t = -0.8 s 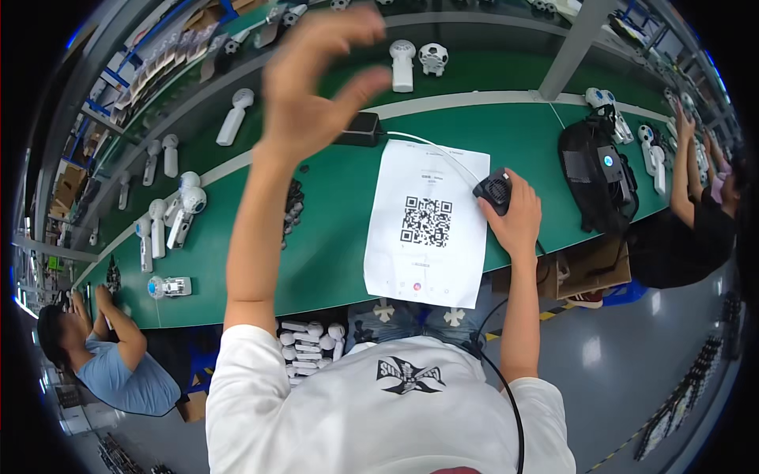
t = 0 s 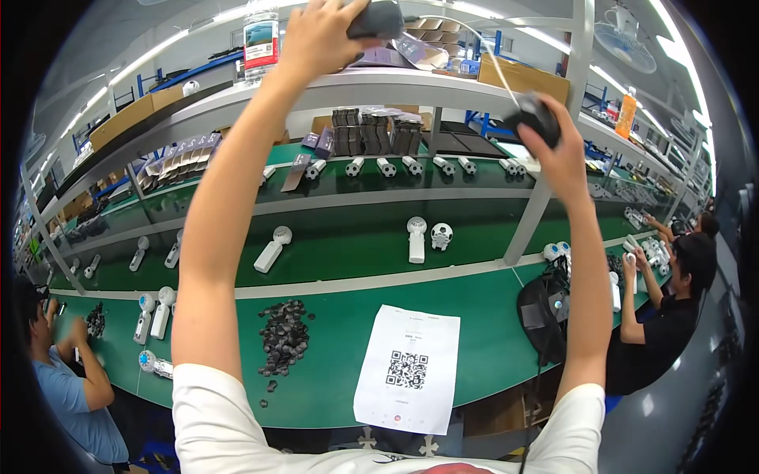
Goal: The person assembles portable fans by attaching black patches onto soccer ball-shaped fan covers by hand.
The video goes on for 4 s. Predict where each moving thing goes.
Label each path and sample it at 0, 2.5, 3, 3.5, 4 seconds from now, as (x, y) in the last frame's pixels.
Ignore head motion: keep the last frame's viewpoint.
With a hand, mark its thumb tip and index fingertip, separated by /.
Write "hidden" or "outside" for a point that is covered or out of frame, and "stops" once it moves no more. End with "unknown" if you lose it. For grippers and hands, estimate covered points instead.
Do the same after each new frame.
dark gray power bank: (375, 20) hidden hidden (378, 303) (367, 308)
black box device with cables: (534, 118) (477, 358) (458, 344) stops
right hand: (521, 130)/(537, 99) (475, 367)/(499, 346) (485, 353)/(494, 307) (479, 360)/(496, 309) (459, 359)/(484, 316)

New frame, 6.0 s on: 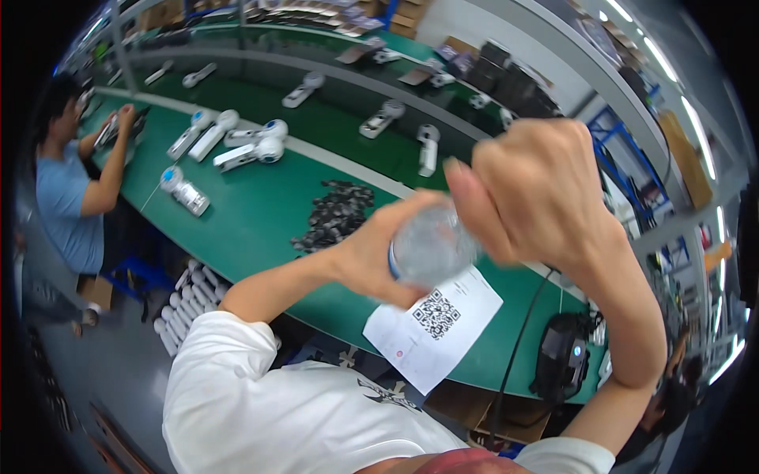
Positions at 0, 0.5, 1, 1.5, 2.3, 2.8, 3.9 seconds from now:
clear plastic water bottle: (433, 245) (387, 326) (322, 285) (309, 287) (440, 356) (437, 297) hidden
red bottle cap: hidden (534, 309) (548, 266) (548, 228) (469, 373) (468, 286) hidden
left hand: (414, 297)/(455, 220) (339, 353)/(416, 305) (309, 219)/(347, 206) (275, 96)/(454, 24) (391, 375)/(456, 329) (402, 331)/(430, 279) (327, 311)/(320, 283)
right hand: (452, 185)/(515, 199) (501, 327)/(529, 250) (521, 271)/(546, 231) (514, 241)/(559, 229) (462, 423)/(445, 373) (472, 302)/(476, 255) unknown

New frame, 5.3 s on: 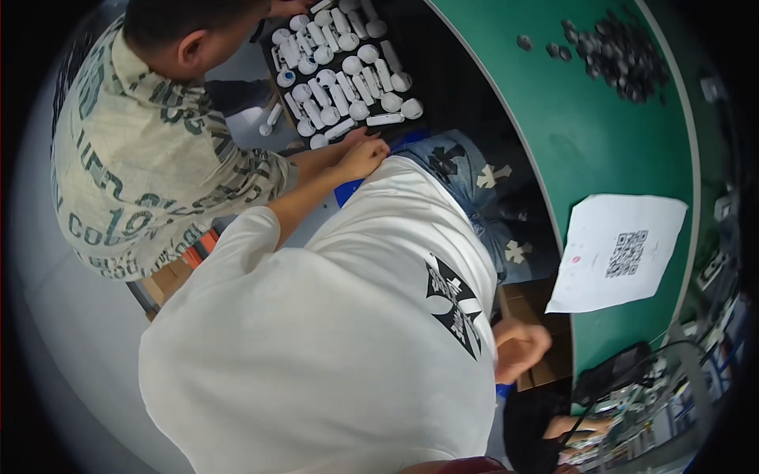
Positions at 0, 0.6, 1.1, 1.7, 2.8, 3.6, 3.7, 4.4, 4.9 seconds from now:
paper sheet with QR code: (621, 254) (621, 254) (623, 259) (632, 216) stops
bunch of white handheld fans: hidden hidden hidden hidden (728, 177) (329, 42) (310, 54) (318, 83) (278, 105)
bunch of white fans with blue centers: hidden hidden hidden hidden hidden hidden hidden outside (319, 20)
left hand: (383, 158)/(387, 152) (405, 157)/(402, 158) (387, 102)/(380, 116) (520, 107)/(528, 83) (601, 70)/(619, 49) (332, 34)/(339, 30) (314, 48)/(314, 50) (328, 74)/(302, 98) (334, 118)/(306, 119)
right hand: (516, 357)/(518, 353) (652, 408)/(672, 388) (654, 251)/(678, 245) (711, 200)/(720, 198) (727, 189)/(732, 191) (613, 97)/(594, 10) (648, 71)/(635, 8) unknown

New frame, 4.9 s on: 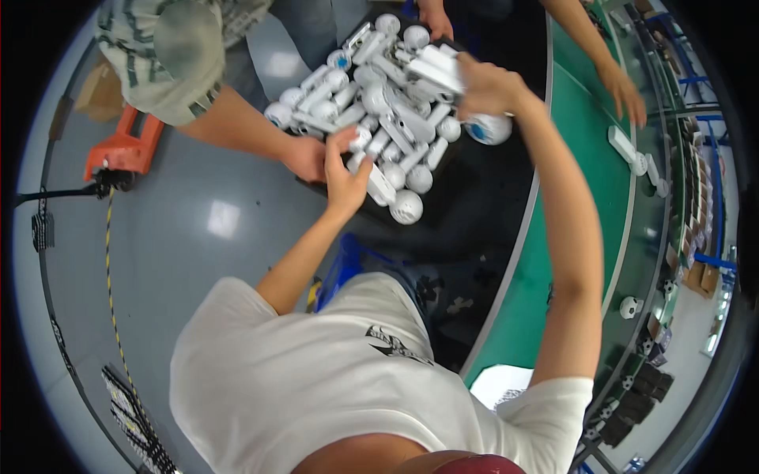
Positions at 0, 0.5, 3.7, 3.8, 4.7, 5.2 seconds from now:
bunch of white fans with blue centers: (460, 92) (404, 74) hidden hidden hidden hidden
white fan with blue center: hidden hidden (352, 221) (335, 224) (402, 213) (468, 201)
left hand: (368, 159)/(352, 132) (369, 146)/(366, 121) (336, 154)/(351, 159) (330, 232)/(333, 229) (374, 225)/(384, 214) (431, 219)/(438, 200)
right hand: (466, 118)/(464, 70) (396, 90)/(403, 78) (536, 383)/(553, 366) (530, 357)/(544, 346) unknown

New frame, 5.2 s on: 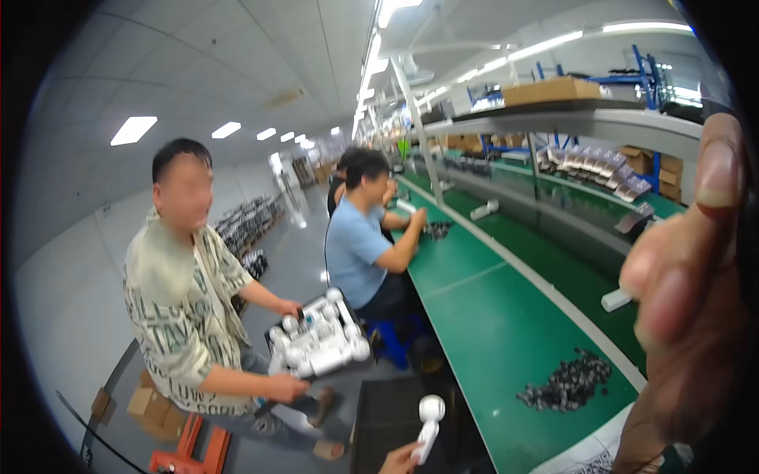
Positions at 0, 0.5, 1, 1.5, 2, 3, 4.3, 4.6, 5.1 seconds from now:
white fan with blue center: (428, 428) (468, 348) (521, 339) stops
white soccer ball fan with black patches: hidden hidden hidden hidden (706, 402) (645, 420) (648, 428) (651, 435) (640, 429)
small black patch: hidden hidden hidden hidden hidden hidden (628, 440) (616, 453) hidden
left hand: (419, 456)/(420, 443) (464, 391)/(460, 367) (486, 365)/(492, 348) (567, 408)/(585, 378) (607, 402)/(614, 389) (602, 404)/(602, 397) (621, 446)/(634, 435) (613, 454)/(620, 443) (613, 455)/(635, 423)

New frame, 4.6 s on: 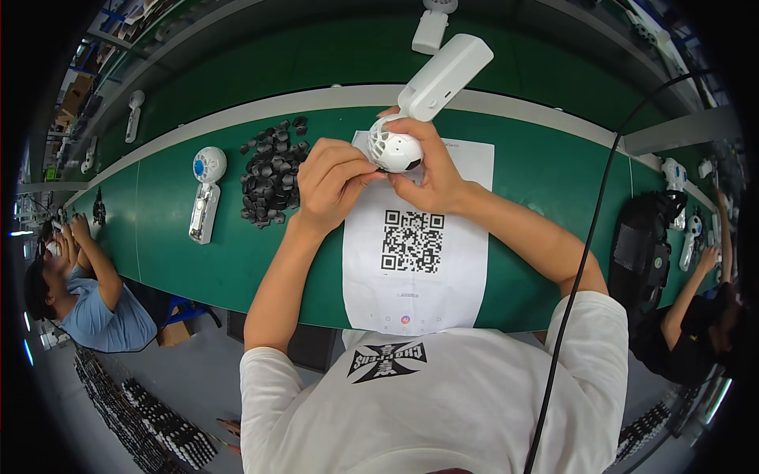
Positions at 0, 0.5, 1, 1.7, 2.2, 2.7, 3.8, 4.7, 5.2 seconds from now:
white fan with blue center: (205, 194) (205, 194) (205, 194) (205, 194) (205, 194) (205, 194) (141, 202) stops
white soccer ball fan with black patches: (421, 109) (400, 113) (388, 114) (408, 107) (409, 110) (419, 110) (512, 52) (503, 47) (429, 77)
plain white handheld fan: (134, 115) (134, 115) (134, 115) (134, 115) (134, 115) (134, 115) (134, 115) (148, 184) (163, 176)
left hand: (382, 171)/(370, 164) (384, 171)/(370, 128) (294, 118)/(291, 109) (373, 177)/(368, 165) (390, 165)/(371, 148) (398, 161)/(379, 137) (175, 177)/(165, 169) (181, 172)/(175, 172) (243, 167)/(241, 162)
right hand: (395, 177)/(389, 124) (376, 192)/(375, 135) (376, 182)/(370, 139) (383, 170)/(377, 136) (392, 175)/(374, 150) (393, 170)/(379, 153) (504, 54)/(494, 47) (492, 57)/(487, 48) (417, 125)/(408, 102)

